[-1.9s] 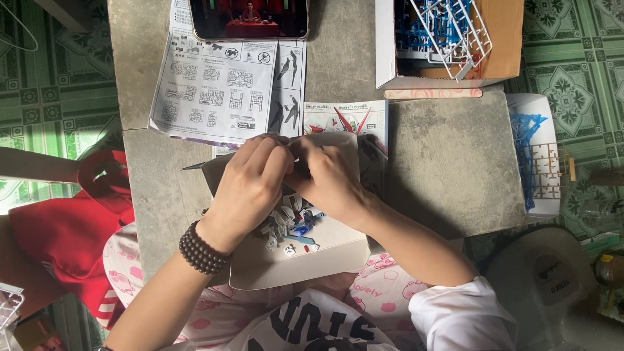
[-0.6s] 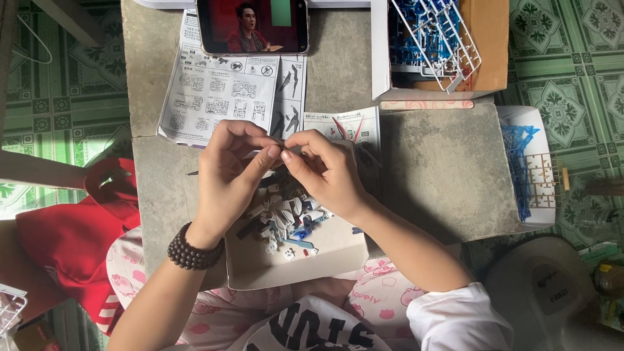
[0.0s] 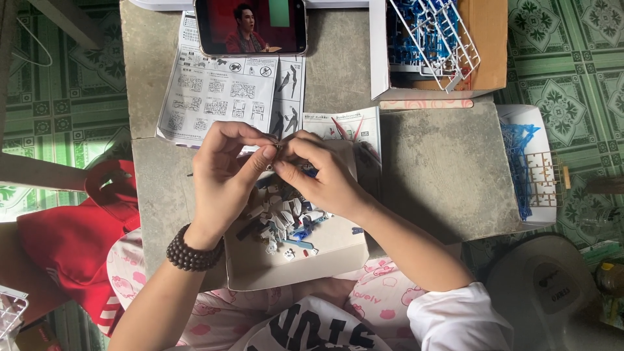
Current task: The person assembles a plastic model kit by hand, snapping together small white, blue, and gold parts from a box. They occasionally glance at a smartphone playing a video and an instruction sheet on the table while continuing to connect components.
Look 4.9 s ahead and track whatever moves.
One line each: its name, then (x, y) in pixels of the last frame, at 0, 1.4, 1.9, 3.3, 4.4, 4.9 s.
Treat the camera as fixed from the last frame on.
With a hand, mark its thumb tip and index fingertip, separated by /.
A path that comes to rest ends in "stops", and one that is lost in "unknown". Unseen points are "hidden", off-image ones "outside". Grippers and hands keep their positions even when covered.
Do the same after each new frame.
small gold model part: (279, 145) (283, 147) (282, 147) (280, 150) hidden (286, 179)
left hand: (268, 148)/(254, 136) (271, 147)/(261, 135) (271, 147)/(260, 137) (271, 148)/(258, 148) (255, 148)/(271, 141) (269, 170)/(281, 169)
right hand: (277, 160)/(280, 162) (283, 162)/(286, 132) (283, 163)/(283, 131) (287, 147)/(277, 142) (282, 191)/(279, 183) (298, 182)/(282, 169)

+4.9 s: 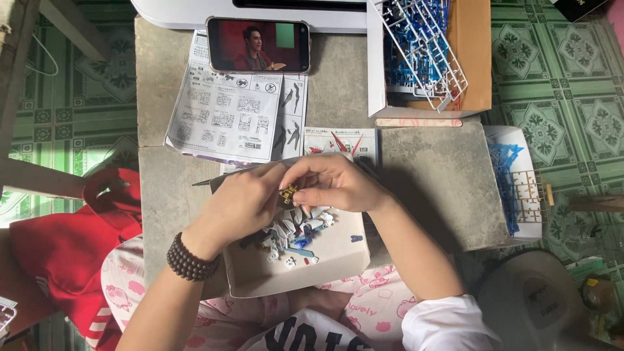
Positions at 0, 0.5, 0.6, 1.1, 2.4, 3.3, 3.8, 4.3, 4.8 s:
small gold model part: (288, 194) (288, 165) (286, 166) (285, 171) (280, 171) (278, 163) (287, 166) stops
left hand: (271, 185)/(282, 185) (277, 176)/(284, 171) (281, 175)/(286, 170) (279, 178)/(282, 182) (279, 174)/(274, 172) (275, 172)/(268, 176) (274, 167)/(283, 156) (289, 182)/(286, 147) (288, 178)/(285, 165)
right hand: (299, 196)/(284, 185) (296, 173)/(288, 157) (293, 176)/(286, 160) (289, 176)/(279, 160) (290, 174)/(285, 173) (294, 173)/(299, 142) (296, 172)/(292, 153) (293, 170)/(292, 162) (326, 137)/(294, 153)

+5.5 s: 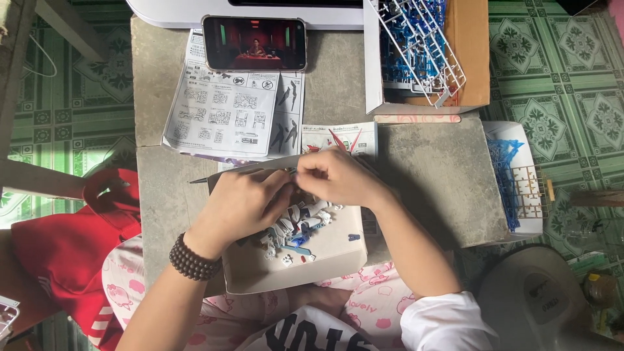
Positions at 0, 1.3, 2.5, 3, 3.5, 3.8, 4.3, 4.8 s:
white and blue model subassembly: hidden hidden (308, 173) (309, 186) (317, 190) (316, 186) (306, 182) (295, 175)
left hand: (284, 192)/(278, 184) (279, 172)/(269, 195) (289, 185)/(280, 178) (289, 197)/(278, 197) (278, 196)/(270, 199) (278, 195)/(268, 199) (295, 198)/(279, 185) (290, 187)/(285, 177)
right hand: (299, 171)/(310, 190) (291, 198)/(286, 195) (295, 176)/(289, 173) (298, 196)/(296, 199) (309, 198)/(286, 181) (315, 204)/(292, 173) (306, 203)/(284, 156) (298, 192)/(284, 166)

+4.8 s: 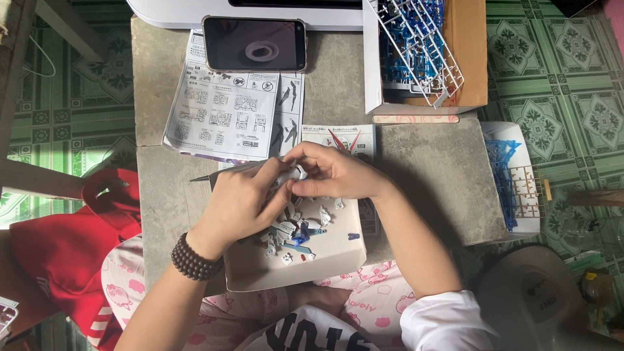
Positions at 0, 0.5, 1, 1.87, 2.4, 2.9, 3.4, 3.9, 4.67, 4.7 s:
white and blue model subassembly: (293, 175) (288, 190) (299, 205) (309, 190) (294, 194) (293, 204) (295, 218) (292, 210) (288, 176) (288, 176)
left hand: (288, 186)/(283, 176) (295, 198)/(281, 192) (300, 214)/(280, 224) (297, 204)/(298, 180) (305, 207)/(293, 192) (307, 215)/(292, 203) (308, 233)/(286, 223) (302, 227)/(284, 220) (272, 166)/(280, 193) (270, 165)/(279, 193)
right hand: (296, 191)/(283, 165) (299, 193)/(293, 188) (308, 219)/(301, 217) (317, 208)/(318, 183) (307, 202)/(299, 195) (299, 205)/(327, 216) (302, 217)/(333, 223) (302, 209)/(326, 221) (300, 164)/(306, 192) (299, 165)/(306, 192)

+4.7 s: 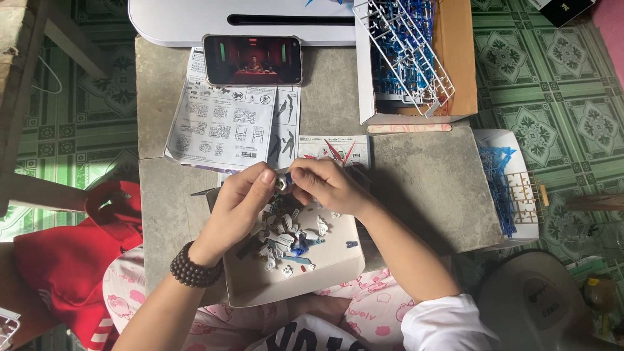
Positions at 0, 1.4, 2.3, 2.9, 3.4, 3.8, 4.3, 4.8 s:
white and blue model subassembly: (284, 182) (282, 175) (292, 194) (295, 198) (288, 187) (287, 184) (290, 188) (291, 179)
left hand: (267, 171)/(276, 199) (296, 194)/(279, 166) (274, 182)/(285, 204) (279, 191)/(283, 216) (281, 198)/(285, 195) (286, 193)/(282, 182) (266, 175)/(284, 205) (269, 175)/(285, 212)
right hand: (294, 171)/(301, 197) (294, 170)/(302, 195) (300, 184)/(282, 190) (304, 191)/(288, 201) (301, 182)/(300, 192) (300, 189)/(289, 177) (293, 198)/(287, 183) (287, 190)/(282, 177)

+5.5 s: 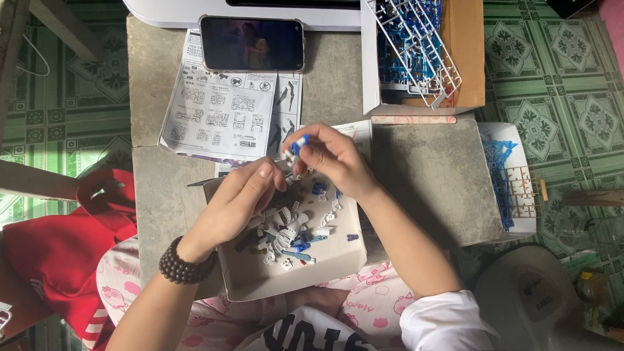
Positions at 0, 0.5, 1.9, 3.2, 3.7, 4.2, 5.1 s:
white and blue model subassembly: (298, 146) (303, 127) (295, 138) (298, 138) (303, 142) (306, 147) (306, 152)
dark hobby knife: (196, 184) hidden (226, 111) (285, 148) hidden hidden hidden
left hand: (269, 167)/(282, 197) (216, 137)/(213, 135) (228, 134)/(227, 130) (272, 162)/(288, 131) (270, 168)/(295, 131) (273, 175)/(301, 136) (283, 172)/(301, 137)
right hand: (300, 147)/(287, 143) (307, 130)/(296, 123) (296, 142)/(289, 133) (296, 145)/(292, 131) (298, 154)/(300, 140) (300, 154)/(309, 151) (301, 157)/(302, 145)

